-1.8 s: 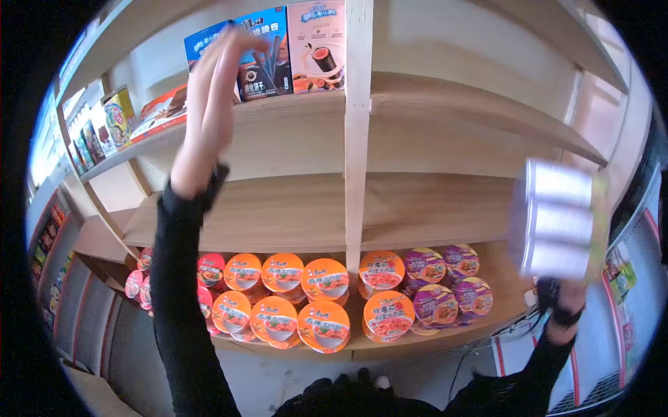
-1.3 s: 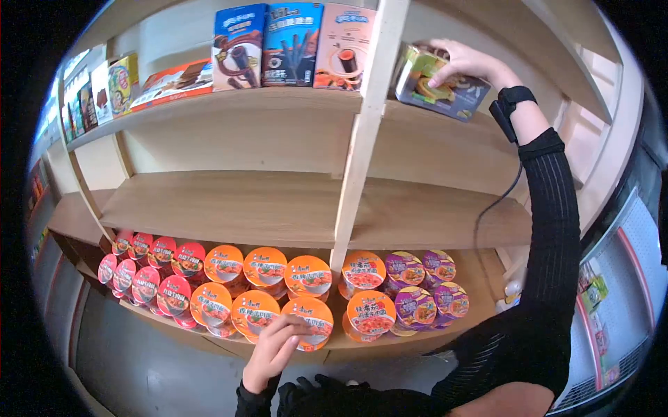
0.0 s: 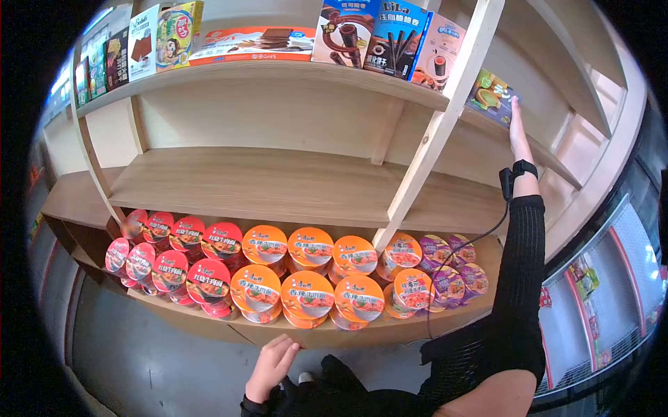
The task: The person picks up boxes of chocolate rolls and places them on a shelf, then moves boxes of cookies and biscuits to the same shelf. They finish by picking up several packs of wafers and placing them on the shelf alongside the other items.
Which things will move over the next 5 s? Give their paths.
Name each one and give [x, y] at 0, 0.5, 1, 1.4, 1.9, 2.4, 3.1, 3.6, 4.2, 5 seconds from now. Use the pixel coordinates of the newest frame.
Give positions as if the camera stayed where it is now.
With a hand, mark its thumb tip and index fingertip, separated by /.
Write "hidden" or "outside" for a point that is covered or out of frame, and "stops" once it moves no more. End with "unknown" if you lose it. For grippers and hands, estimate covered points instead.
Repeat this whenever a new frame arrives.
left hand: [295, 346]/[299, 349] [297, 367]/[302, 370] outside outside [302, 377]/[303, 378] [350, 356]/[349, 358] outside outside [72, 350]/[75, 350] unknown
right hand: [512, 98]/[509, 97] [487, 108]/[507, 108] [475, 169]/[493, 146] [469, 124]/[482, 104] [471, 123]/[483, 108] [482, 155]/[487, 134] [217, 410]/[205, 405] outside [59, 326]/[58, 327] unknown

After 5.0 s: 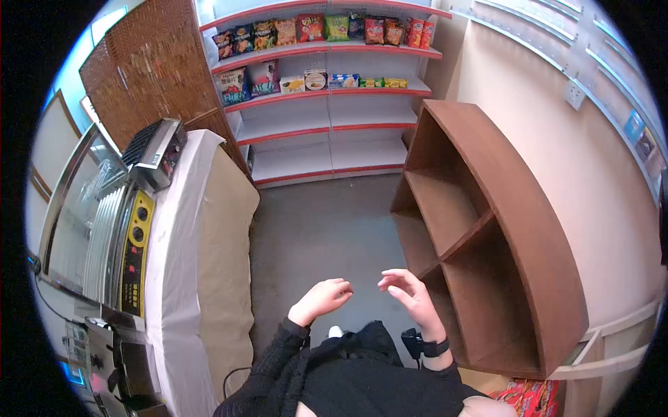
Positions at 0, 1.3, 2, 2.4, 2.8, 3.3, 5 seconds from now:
stack of white and yellow cracker boxes: [292, 84] [292, 84] [292, 84] [292, 84] [299, 84] [297, 86] [290, 107]
purple Danisa cookie boxes: [315, 80] [315, 80] [315, 80] [315, 80] [311, 82] [311, 83] [287, 102]
left hand: [350, 295]/[350, 292] [314, 139]/[314, 141] [287, 117]/[288, 119] [293, 87]/[289, 79] [297, 85]/[296, 81] [296, 85]/[295, 85] [284, 110]/[297, 99]
right hand: [389, 289]/[385, 275] [340, 108]/[336, 105] [305, 87]/[301, 86] [309, 78]/[308, 70] [312, 80]/[312, 75] [310, 79]/[313, 76] [291, 94]/[293, 96]

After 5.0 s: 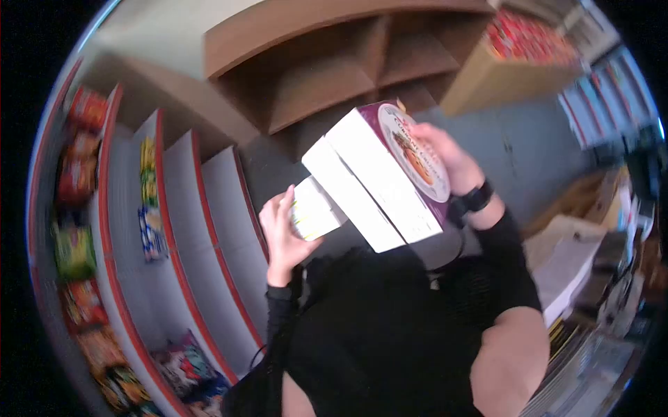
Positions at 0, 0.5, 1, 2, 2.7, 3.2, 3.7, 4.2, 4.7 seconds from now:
stack of white and yellow cracker boxes: [316, 208] [329, 172] [345, 149] hidden [473, 28] outside hidden hidden outside
purple Danisa cookie boxes: [381, 174] [402, 195] [403, 193] [413, 144] [526, 78] [547, 70] [543, 37] outside outside
left hand: [316, 233]/[291, 187] [332, 193]/[338, 152] [342, 171]/[358, 125] [363, 146]/[374, 104] [463, 30]/[478, 12] outside unknown
right hand: [414, 129]/[386, 139] [420, 147]/[398, 150] [429, 145]/[407, 151] [439, 117]/[423, 96] [552, 83]/[541, 78] [565, 76]/[558, 73] [555, 37]/[554, 39] outside unknown

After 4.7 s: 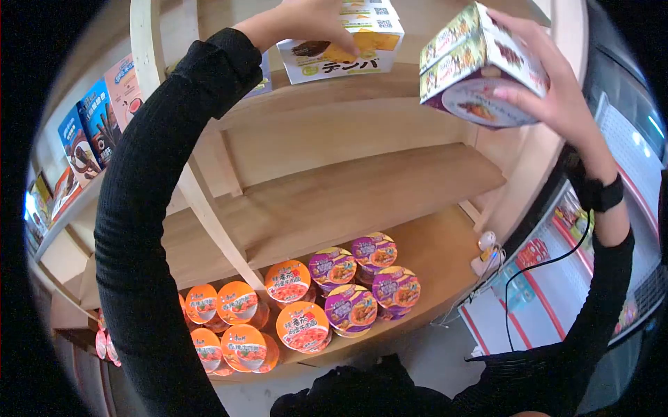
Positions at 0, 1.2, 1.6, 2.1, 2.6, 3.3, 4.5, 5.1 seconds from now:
stack of white and yellow cracker boxes: [342, 44] [305, 62] [302, 63] [305, 65] [313, 66] [304, 68] [320, 68] [320, 68]
purple Danisa cookie boxes: [482, 69] [410, 51] [404, 51] [413, 54] [404, 51] [395, 53] stops
left hand: [352, 47]/outside [337, 44]/[314, 37] [332, 51]/[308, 37] [339, 50]/[311, 39] [352, 53]/[320, 43] [336, 52]/[314, 45] [366, 296]/[366, 288] outside
right hand: [505, 91]/[493, 17] [391, 35]/[371, 20] [384, 36]/[365, 20] [406, 51]/[382, 42] [397, 46]/[372, 35] [399, 38]/[377, 19] [474, 32]/[458, 10] [325, 415]/[303, 408]

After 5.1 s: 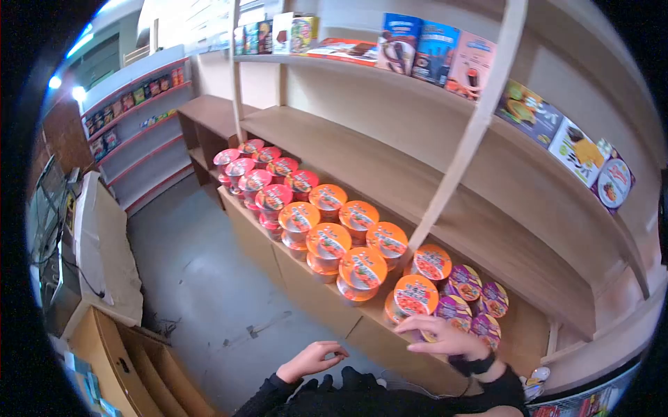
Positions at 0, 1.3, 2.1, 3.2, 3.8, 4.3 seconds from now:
left hand: [342, 359]/[346, 356] [220, 243]/[224, 242] [156, 203]/[159, 203] [152, 158]/[154, 159] [139, 148]/[141, 149] [139, 137]/[140, 138]
right hand: [409, 350]/[397, 332] [216, 220]/[212, 216] [153, 182]/[152, 180] [154, 144]/[153, 144] [141, 139]/[140, 140] [142, 127]/[141, 128]

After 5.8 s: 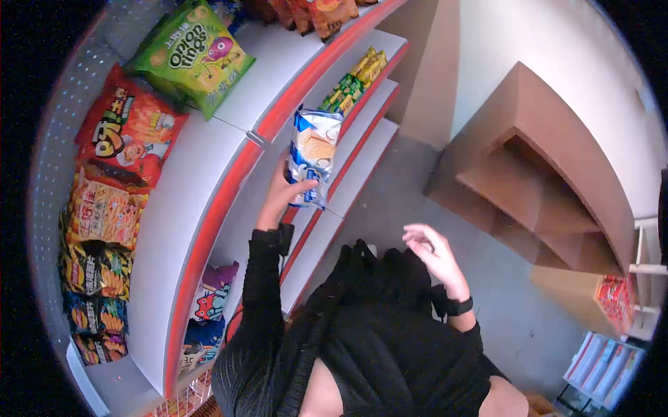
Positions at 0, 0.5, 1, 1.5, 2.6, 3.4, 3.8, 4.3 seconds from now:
blue and white wafer pack: [316, 156] [430, 208] [498, 252] [569, 310] [566, 302] [576, 293] [586, 334] [597, 336]
blue and white wafer pack: [296, 151] [413, 194] [491, 228] [576, 257] [591, 258] [598, 273] [603, 323] [606, 326]
left hand: [317, 183]/[291, 149] [413, 238]/[401, 181] [473, 248]/[483, 206] [559, 258]/[572, 234] [576, 246]/[587, 244] [585, 269]/[593, 270] [600, 321]/[595, 319] [601, 329]/[603, 323]
right hand: [410, 244]/[406, 230] [420, 229]/[437, 200] [511, 258]/[511, 240] [574, 318]/[578, 302] [573, 305]/[574, 298] [587, 292]/[583, 290] [591, 331]/[586, 336] [603, 329]/[600, 334]

